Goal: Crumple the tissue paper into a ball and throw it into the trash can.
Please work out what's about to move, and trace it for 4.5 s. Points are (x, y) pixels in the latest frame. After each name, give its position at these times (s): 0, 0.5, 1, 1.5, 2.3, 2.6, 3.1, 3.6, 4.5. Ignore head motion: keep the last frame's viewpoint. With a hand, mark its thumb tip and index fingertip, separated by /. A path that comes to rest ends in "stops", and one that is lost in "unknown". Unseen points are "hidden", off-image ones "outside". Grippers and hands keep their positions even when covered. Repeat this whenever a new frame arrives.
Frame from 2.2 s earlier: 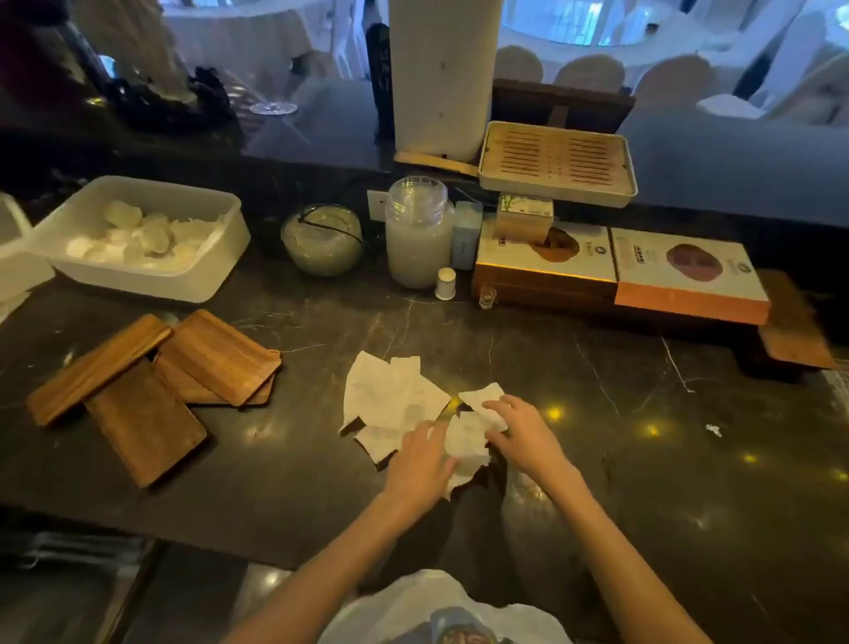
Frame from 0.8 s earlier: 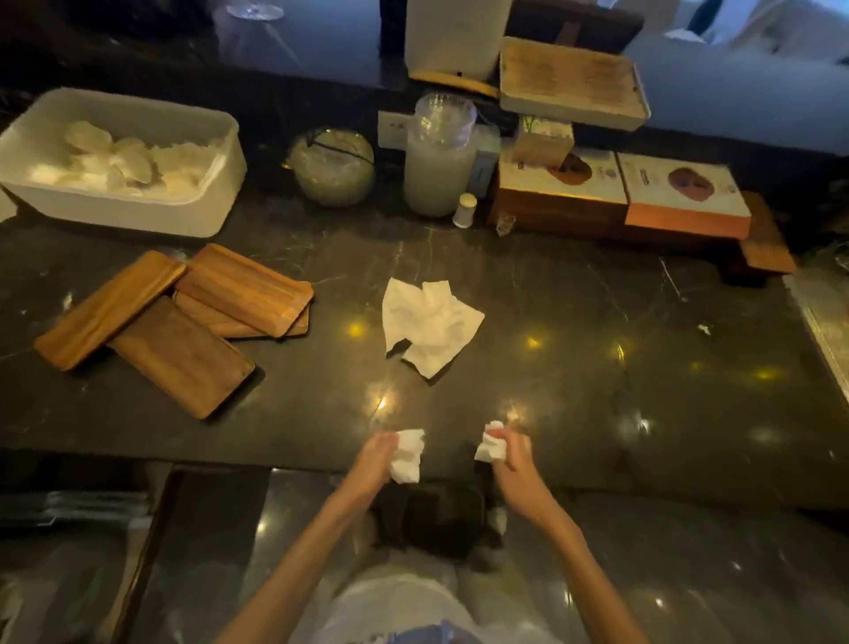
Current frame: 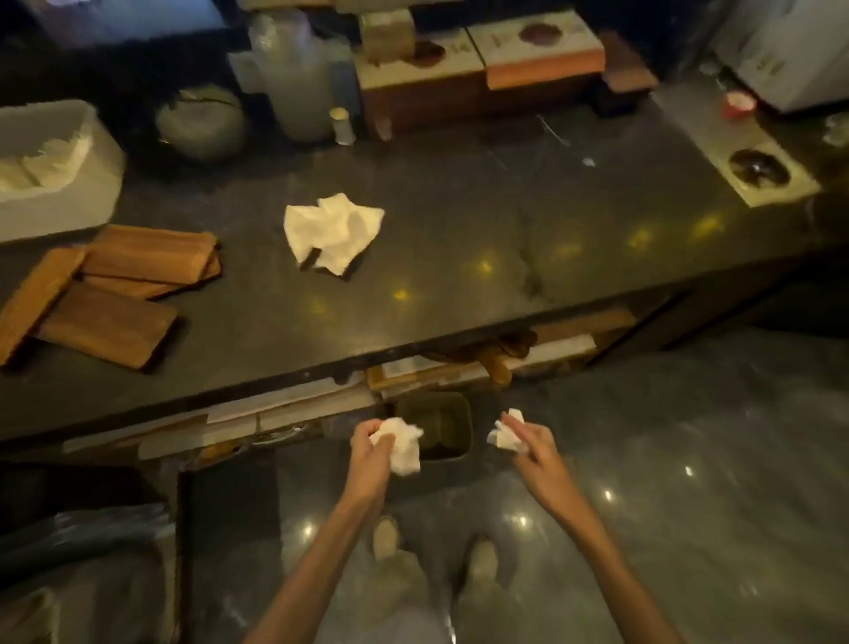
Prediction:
white tissue: (401, 445) (423, 437) (419, 429) (423, 435) stops
white tissue: (507, 432) (475, 454) (462, 435) (446, 429) (449, 435) stops
left hand: (390, 434)/(389, 424) (426, 436)/(421, 421) (425, 423)/(425, 418) (421, 439)/(428, 423) (433, 445)/(430, 418) (444, 460)/(434, 421) (383, 484)/(358, 438) (294, 348)/(280, 323) (322, 237)/(324, 214)
right hand: (516, 452)/(501, 419) (476, 457)/(476, 436) (456, 436)/(461, 423) (442, 444)/(440, 427) (472, 451)/(483, 420) (483, 465)/(490, 413) (482, 475)/(477, 411) (364, 333)/(370, 284) (329, 251)/(346, 198)

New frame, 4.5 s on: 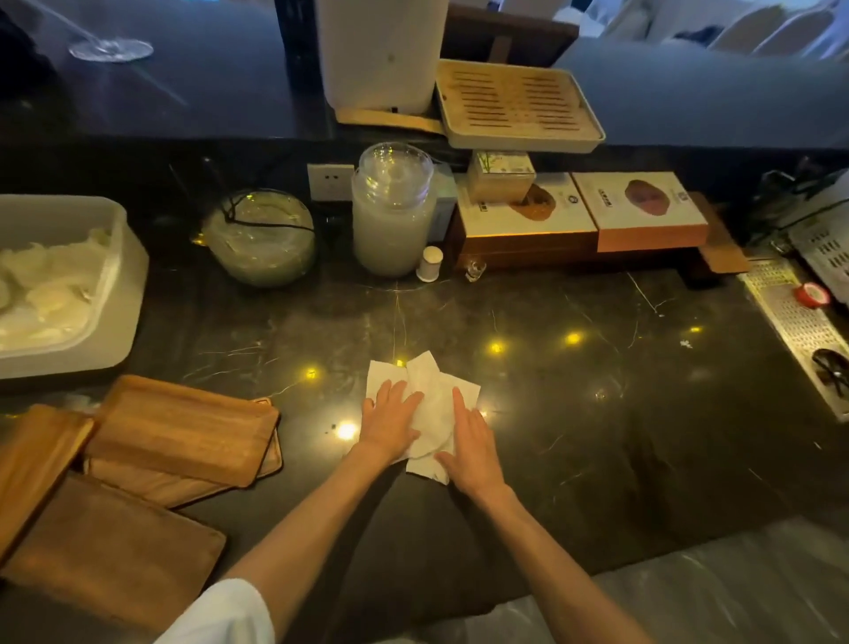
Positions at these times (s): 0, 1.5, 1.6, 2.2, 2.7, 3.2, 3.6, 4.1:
white tissue: (405, 394) (497, 546) (478, 571) outside outside outside outside (435, 603)
white tissue: (443, 425) (570, 509) (557, 535) outside outside outside outside (481, 600)
left hand: (420, 429)/(420, 393) (512, 576)/(515, 558) (499, 614)/(485, 586) outside outside outside outside (446, 617)/(447, 611)
right hand: (430, 453)/(458, 391) (608, 531)/(599, 519) (592, 567)/(587, 551) outside outside outside outside (487, 621)/(488, 608)

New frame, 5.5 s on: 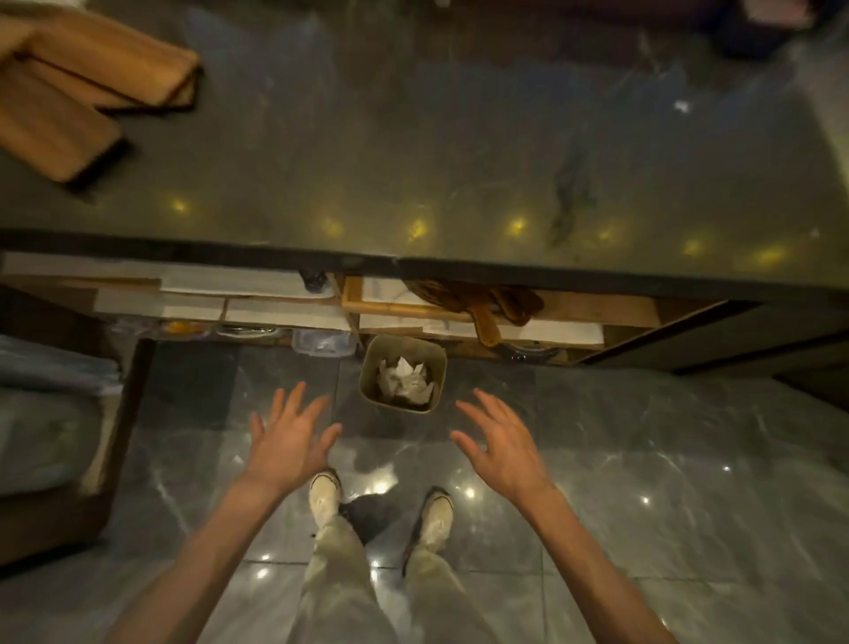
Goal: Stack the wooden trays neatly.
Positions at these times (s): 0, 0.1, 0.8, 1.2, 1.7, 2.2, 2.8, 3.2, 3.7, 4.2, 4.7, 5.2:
wooden tray with diagonal grain: (11, 36) (11, 36) (11, 36) (11, 36) (11, 36) (11, 36) outside outside outside (225, 23) (324, 87) (340, 134)
left hand: (337, 421)/(328, 392) (323, 437)/(313, 406) (130, 428)/(126, 373) outside outside outside outside outside outside (115, 1)/outside (236, 67)/(228, 39) (258, 105)/(253, 93)
right hand: (454, 431)/(460, 399) (455, 439)/(460, 399) (309, 394)/(326, 335) (104, 316)/(164, 261) (19, 92)/(80, 79) outside outside outside/(9, 7) outside (311, 28)/outside (389, 64)/(407, 57) (402, 116)/(414, 114)

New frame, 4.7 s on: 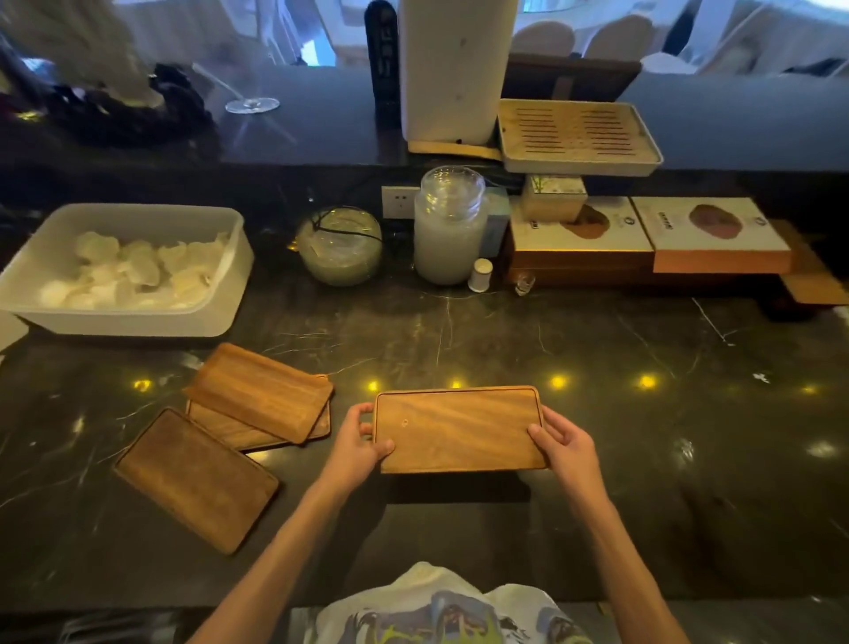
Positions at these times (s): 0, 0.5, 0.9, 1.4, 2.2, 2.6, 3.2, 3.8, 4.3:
wooden tray with diagonal grain: (459, 429) (462, 446) (474, 468) (474, 467) (488, 468) (488, 468) (488, 468) hidden hidden
dark brown wooden tray: (196, 479) (196, 479) (196, 479) (196, 479) (196, 478) (200, 480) (312, 474) (469, 463) (475, 465)
left hand: (392, 441)/(378, 406) (396, 444)/(385, 424) (403, 465)/(398, 438) (408, 455)/(398, 433) (99, 461)/(104, 451) (129, 439)/(140, 431) (235, 460)/(231, 457) (397, 456)/(394, 459) (408, 460)/(404, 462)
right hand: (531, 428)/(538, 406) (528, 440)/(532, 425) (547, 460)/(551, 445) (531, 459)/(550, 431) (268, 494)/(287, 490) (260, 505)/(270, 505) (392, 473)/(394, 451) (543, 455)/(544, 437) (547, 457)/(548, 436)

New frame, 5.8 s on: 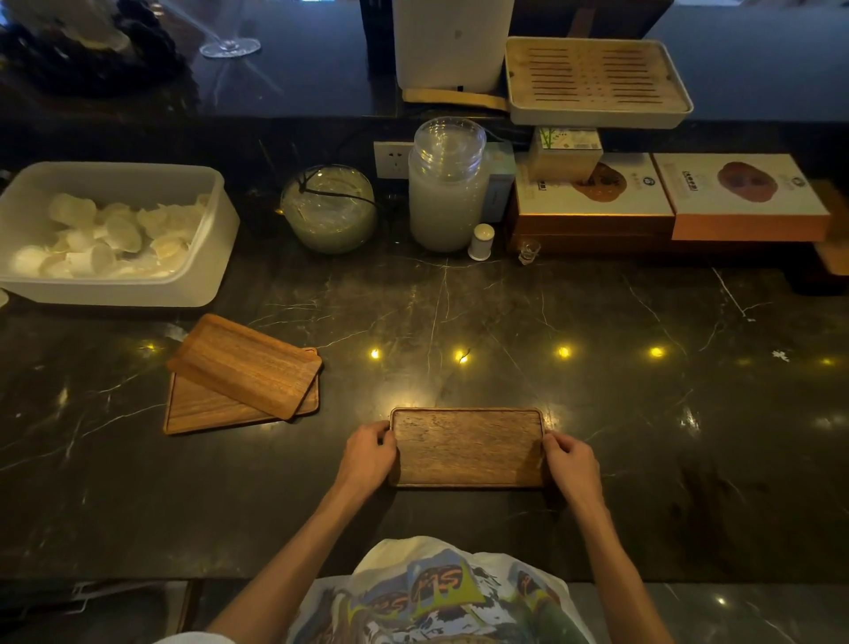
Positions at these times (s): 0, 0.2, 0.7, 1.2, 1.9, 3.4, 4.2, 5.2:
reddish wooden tray: (245, 365) (245, 365) (253, 366) (260, 369) (310, 355) (470, 450) stops
left hand: (393, 429)/(404, 426) (381, 422)/(383, 411) (179, 341)/(186, 343) (193, 337)/(194, 336) (218, 330)/(215, 324) (399, 440)/(408, 434) (398, 443)/(399, 435) (404, 442)/(406, 431)
right hand: (546, 436)/(545, 431) (540, 426)/(548, 415) (317, 359)/(328, 356) (300, 377)/(314, 367) (383, 350)/(384, 339) (552, 449)/(541, 439) (549, 444)/(541, 441) (538, 447)/(545, 427)

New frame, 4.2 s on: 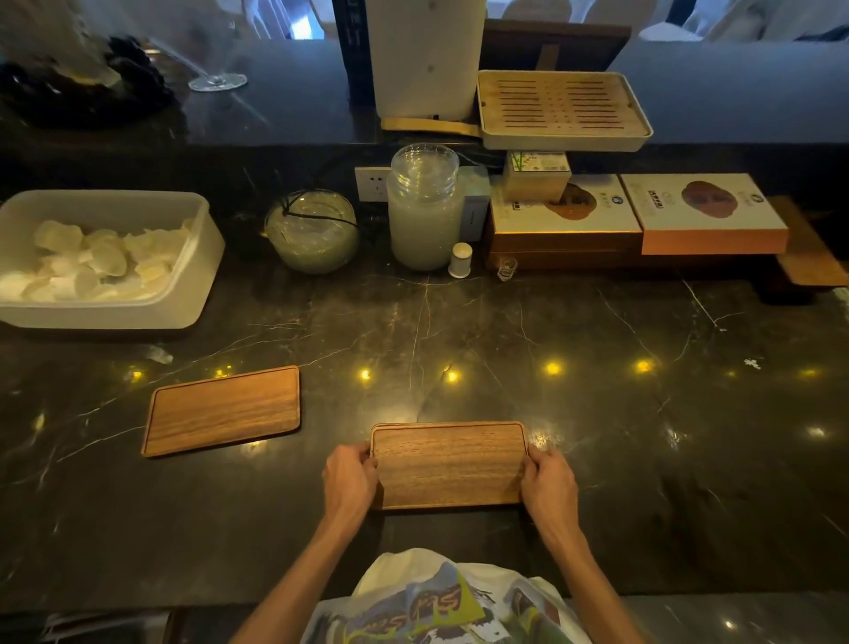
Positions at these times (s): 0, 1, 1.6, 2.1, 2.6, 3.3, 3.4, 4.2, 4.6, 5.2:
wooden tray with dark streak: (223, 410) (223, 410) (223, 410) (223, 410) (216, 408) (246, 445) (267, 449) (450, 455) (452, 460) (450, 464)
left hand: (379, 459)/(380, 451) (385, 457)/(387, 446) (401, 477)/(393, 435) (325, 462)/(314, 430) (123, 442)/(118, 438) (163, 455)/(153, 466) (183, 456)/(176, 468) (373, 453)/(372, 463) (378, 454)/(377, 458) (380, 461)/(376, 469)
right hand: (528, 455)/(522, 453) (518, 459)/(525, 439) (488, 476)/(504, 431) (433, 451)/(437, 421) (273, 404)/(283, 396) (316, 445)/(322, 423) (338, 449)/(345, 428) (525, 458)/(526, 438) (528, 461)/(529, 442) (526, 466)/(526, 446)

